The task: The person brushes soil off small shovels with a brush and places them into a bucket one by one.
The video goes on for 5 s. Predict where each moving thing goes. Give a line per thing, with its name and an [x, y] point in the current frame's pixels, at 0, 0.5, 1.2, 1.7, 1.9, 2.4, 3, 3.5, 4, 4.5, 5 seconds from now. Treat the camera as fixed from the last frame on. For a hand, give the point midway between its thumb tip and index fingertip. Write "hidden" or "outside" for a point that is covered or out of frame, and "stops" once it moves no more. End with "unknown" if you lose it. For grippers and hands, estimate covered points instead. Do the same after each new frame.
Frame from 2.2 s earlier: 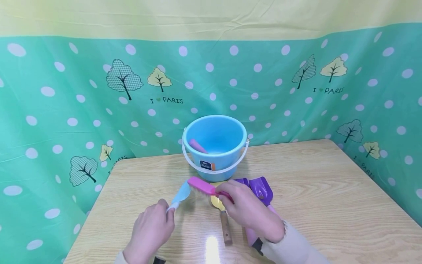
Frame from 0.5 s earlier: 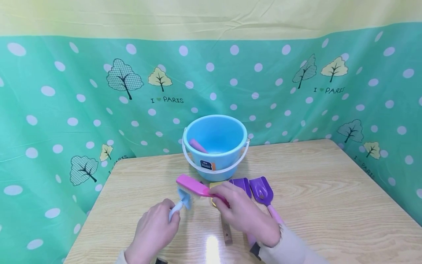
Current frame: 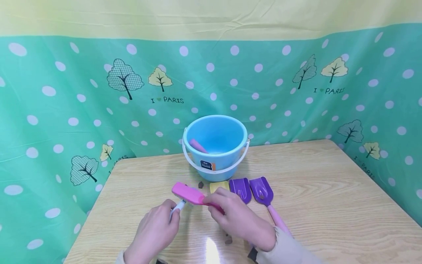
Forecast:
light blue shovel: [180, 206] [185, 203] [187, 203] [187, 203] [187, 203] [180, 205] [184, 203] [186, 204] [187, 204] [189, 204] [189, 201]
pink brush: [196, 197] [201, 192] [206, 192] [211, 193] [209, 188] [196, 195] [200, 195] [203, 193] [205, 193] [209, 193] [216, 191]
right hand: [203, 207] [206, 205] [210, 203] [214, 202] [212, 199] [204, 206] [205, 206] [208, 204] [210, 204] [213, 204] [221, 198]

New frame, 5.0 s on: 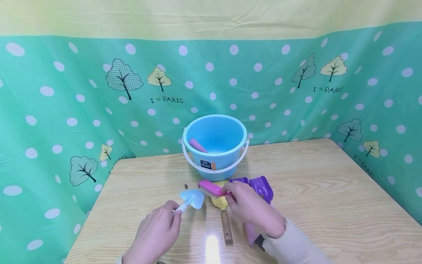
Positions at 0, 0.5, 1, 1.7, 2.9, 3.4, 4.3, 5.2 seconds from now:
light blue shovel: [189, 201] [188, 201] [187, 200] [185, 199] [169, 187] [176, 169] [191, 144] [210, 138]
pink brush: [216, 191] [222, 191] [228, 188] [238, 185] [245, 183] [246, 182] stops
left hand: [177, 214] [176, 214] [176, 213] [172, 211] [157, 199] [161, 183] [177, 151] [201, 144]
right hand: [221, 198] [228, 196] [234, 194] [244, 190] [250, 187] [251, 186] stops

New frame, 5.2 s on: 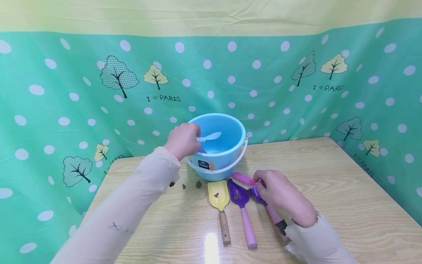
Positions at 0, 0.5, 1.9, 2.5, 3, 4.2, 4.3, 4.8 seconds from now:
light blue shovel: [208, 138] [211, 143] [208, 151] stops
left hand: [199, 144] [199, 144] [204, 142] [201, 141] [197, 135] [198, 155] [199, 159] [210, 184]

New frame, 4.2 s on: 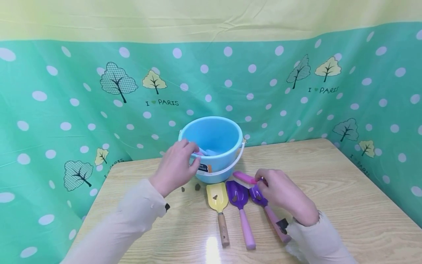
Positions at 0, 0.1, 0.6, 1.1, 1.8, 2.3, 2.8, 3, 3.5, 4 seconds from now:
left hand: [196, 157] [196, 161] [208, 185] [210, 202] [218, 216] [222, 223] [223, 222] [223, 220] [220, 219] [215, 221]

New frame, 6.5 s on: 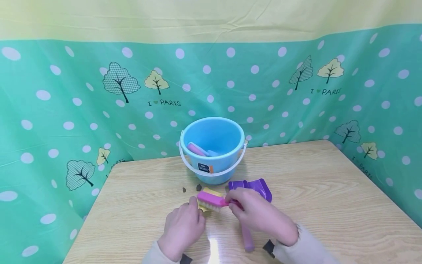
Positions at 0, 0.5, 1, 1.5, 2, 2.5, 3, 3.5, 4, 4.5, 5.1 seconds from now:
pink brush: [218, 202] [220, 202] [225, 197] [229, 191] [217, 200] [218, 203] [221, 201] [227, 195] [229, 193] [233, 190] [237, 189]
left hand: [196, 212] [195, 214] [195, 216] [197, 214] [197, 215] [198, 215] [199, 217] stops
right hand: [224, 207] [225, 209] [229, 204] [234, 197] [224, 205] [225, 212] [229, 209] [235, 205] [237, 201] [240, 198] [245, 194]

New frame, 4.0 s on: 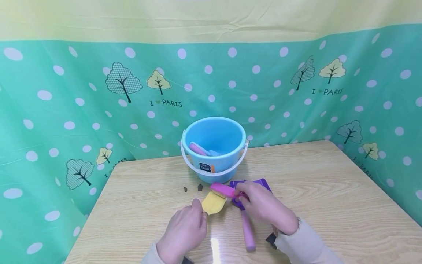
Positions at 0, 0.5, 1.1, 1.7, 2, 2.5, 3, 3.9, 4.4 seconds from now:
pink brush: [229, 192] [233, 189] [236, 188] [238, 185] [238, 185] [238, 186] [235, 187] [223, 193] [222, 196]
right hand: [236, 200] [239, 197] [244, 193] [247, 191] [246, 190] [247, 191] [243, 194] [231, 201] [230, 208]

